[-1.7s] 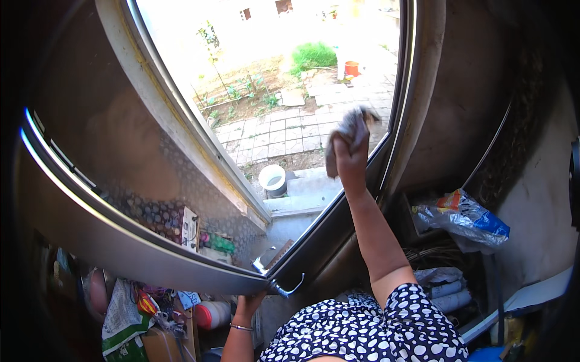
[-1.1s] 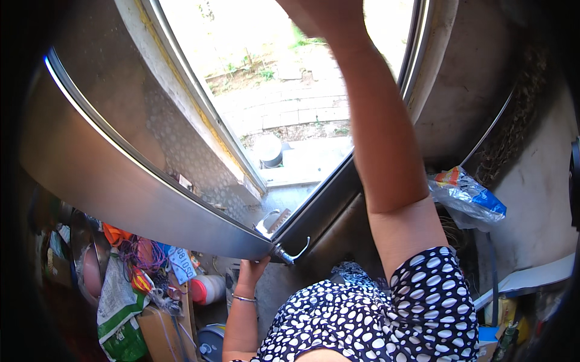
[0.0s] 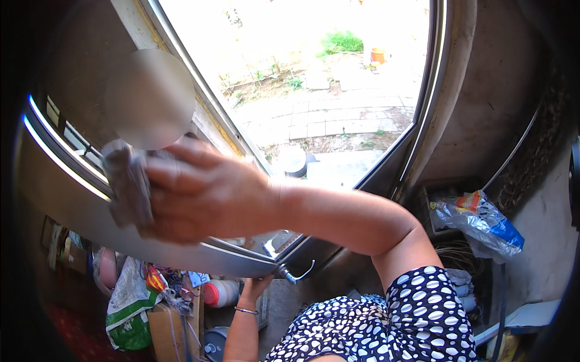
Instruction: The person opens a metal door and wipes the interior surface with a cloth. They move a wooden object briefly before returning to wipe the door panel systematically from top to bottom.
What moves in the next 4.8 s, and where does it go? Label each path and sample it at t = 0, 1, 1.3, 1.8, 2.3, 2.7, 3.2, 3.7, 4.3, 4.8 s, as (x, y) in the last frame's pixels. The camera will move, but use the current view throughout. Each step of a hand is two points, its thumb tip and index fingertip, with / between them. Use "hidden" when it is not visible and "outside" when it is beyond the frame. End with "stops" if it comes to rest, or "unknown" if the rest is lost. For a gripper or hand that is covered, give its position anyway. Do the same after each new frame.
grey-white cleaning cloth: (127, 183) (322, 179) (87, 128) (328, 211) (243, 151) (143, 153) (300, 246) (181, 237) (288, 279) (130, 213)
metal door with glass pane: (367, 188) (353, 211) (361, 210) (354, 214) (356, 206) (358, 201) (347, 213) (356, 209) (349, 219) (355, 220)
left hand: (272, 277)/(269, 268) (275, 275)/(273, 264) (278, 275)/(276, 262) (272, 278)/(272, 266) (274, 276)/(272, 266) (273, 275)/(271, 266) (277, 273)/(275, 264) (281, 274)/(278, 267) (280, 279)/(279, 268) (284, 284)/(281, 278)
right hand: (176, 216)/(150, 208) (299, 191)/(325, 173) (97, 158)/(82, 105) (318, 208)/(342, 195) (222, 181)/(220, 151) (153, 180)/(132, 149) (287, 250)/(304, 239) (188, 251)/(168, 226) (282, 287)/(284, 271) (149, 248)/(113, 217)

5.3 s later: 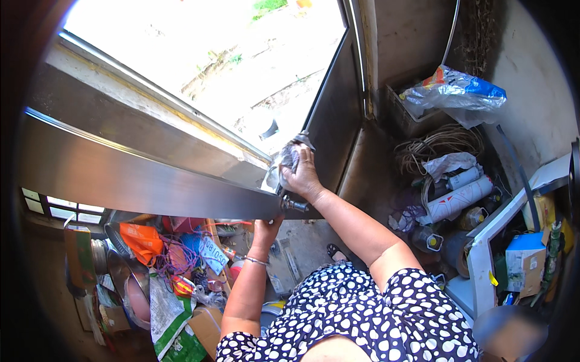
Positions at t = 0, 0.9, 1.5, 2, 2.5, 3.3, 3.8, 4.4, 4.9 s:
grey-white cleaning cloth: (292, 157) (334, 199) (417, 215) (453, 235) (435, 253) (362, 215) (365, 184) (357, 190) (337, 206)
metal door with glass pane: (322, 122) (338, 128) (368, 136) (397, 121) (396, 115) (377, 73) stops
left hand: (283, 216)/(278, 209) (317, 227)/(312, 223) (372, 238)/(364, 228) (375, 246)/(374, 235) (343, 235)/(345, 227) unknown
right hand: (283, 167)/(294, 146) (328, 201)/(332, 181) (411, 225)/(425, 200) (448, 232)/(458, 212) (431, 243)/(441, 236) (360, 214)/(368, 197) (362, 182)/(368, 174) (355, 184)/(358, 183) (343, 195)/(338, 203)

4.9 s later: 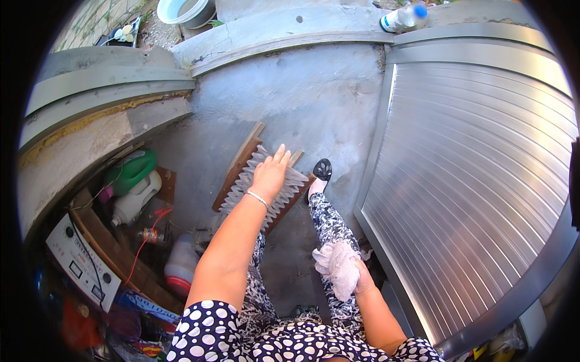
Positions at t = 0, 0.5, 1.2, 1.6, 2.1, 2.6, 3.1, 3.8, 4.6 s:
grey-white cleaning cloth: (337, 266) (326, 264) outside (413, 353) (391, 350) (364, 344) (347, 345) (324, 344) (380, 350)
metal door with glass pane: (562, 231) (562, 231) (562, 231) (556, 222) (536, 228) (523, 223) (517, 229) (500, 231) (541, 227)
wooden folding stool with woven seat: (258, 186) (254, 198) (272, 170) (292, 5) outside outside hidden outside outside
left hand: (278, 177)/(283, 156) (255, 220)/(249, 215) (203, 140)/(204, 145) outside unknown
right hand: (353, 255)/(333, 245) (339, 253)/(321, 246) (415, 354)/(446, 326) (417, 345)/(422, 322) (394, 340)/(386, 338) (378, 333)/(376, 335) (351, 340)/(351, 340) (331, 339)/(329, 339) (400, 339)/(403, 339)

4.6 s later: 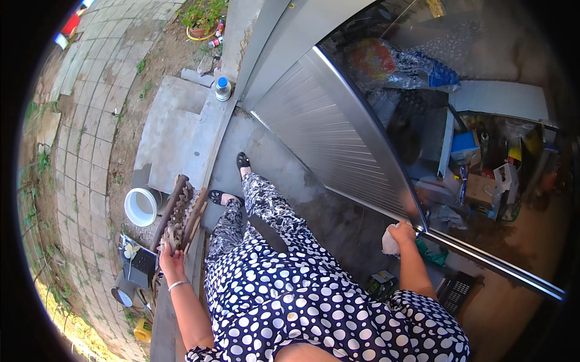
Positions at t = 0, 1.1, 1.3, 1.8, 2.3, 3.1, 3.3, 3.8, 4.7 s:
grey-white cleaning cloth: (391, 241) (407, 222) (404, 226) (404, 231) (426, 216) (419, 206) (417, 205) (418, 214) (348, 222)
metal door with glass pane: (372, 127) (396, 138) (403, 144) (398, 148) (388, 135) (385, 126) (388, 124) (374, 137) (262, 94)
wooden folding stool with woven seat: (180, 217) (269, 241) (279, 250) (299, 267) (331, 263) (359, 258) (368, 257) (369, 265) (354, 229)
left hand: (165, 241)/(166, 243) (252, 265)/(253, 264) (266, 272)/(267, 271) (291, 284)/(292, 284) (325, 280)/(326, 280) (357, 267)/(357, 267) (367, 266)/(367, 266) (368, 272)/(370, 271) (356, 238)/(356, 238)
right hand: (392, 227)/(402, 223) (405, 216)/(412, 205) (401, 220)/(408, 209) (403, 229)/(409, 218) (422, 211)/(422, 200) (415, 203)/(411, 194) (412, 204)/(408, 194) (414, 215)/(415, 208) (343, 233)/(324, 231)

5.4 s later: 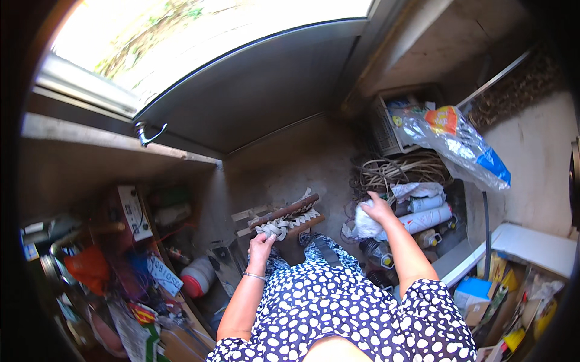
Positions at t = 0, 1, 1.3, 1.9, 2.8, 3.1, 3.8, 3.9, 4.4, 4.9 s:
grey-white cleaning cloth: (367, 220) (326, 194) (324, 186) (316, 183) (324, 176) (322, 168) (318, 154) (315, 158) (335, 141) (282, 126)
wooden folding stool with woven seat: (283, 220) (274, 170) (280, 180) (271, 199) (294, 229) (291, 237) hidden hidden hidden hidden
left hand: (273, 237)/(269, 242) (257, 174)/(260, 176) (259, 185)/(260, 187) (258, 200)/(250, 201) (295, 224)/(289, 221) (291, 241)/(284, 239) (297, 218)/(298, 215) (296, 205)/(297, 201) (237, 157)/(237, 153) (210, 138)/(192, 141)
right hand: (360, 206)/(369, 193) (336, 182)/(341, 180) (331, 175)/(335, 176) (321, 174)/(326, 175) (328, 167)/(332, 166) (325, 161)/(329, 157) (320, 145)/(327, 139) (317, 147)/(326, 141) (350, 135)/(337, 129) (280, 128)/(287, 106)

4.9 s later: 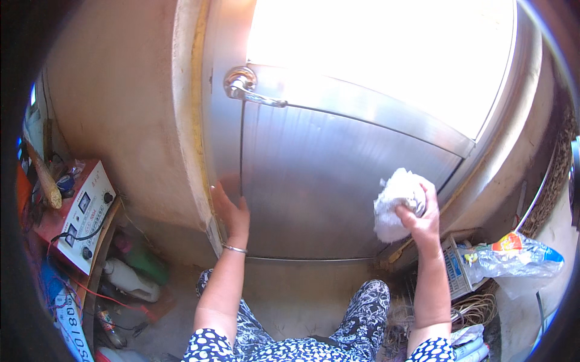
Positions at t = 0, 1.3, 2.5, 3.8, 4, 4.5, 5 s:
grey-white cleaning cloth: (399, 205) (410, 112) (298, 90) (457, 152) (419, 132) (288, 103) (391, 126)
left hand: (240, 198)/(216, 182) (238, 192)/(220, 179) (243, 197)/(223, 188) (237, 203)/(221, 190) (238, 203)/(226, 189) (239, 198)/(230, 186) (229, 198)/(219, 187)
right hand: (400, 205)/(413, 179) (402, 123)/(415, 106) (305, 104)/(288, 90) (451, 147)/(463, 144) (412, 136)/(424, 124) (292, 125)/(277, 112) (393, 146)/(387, 130)

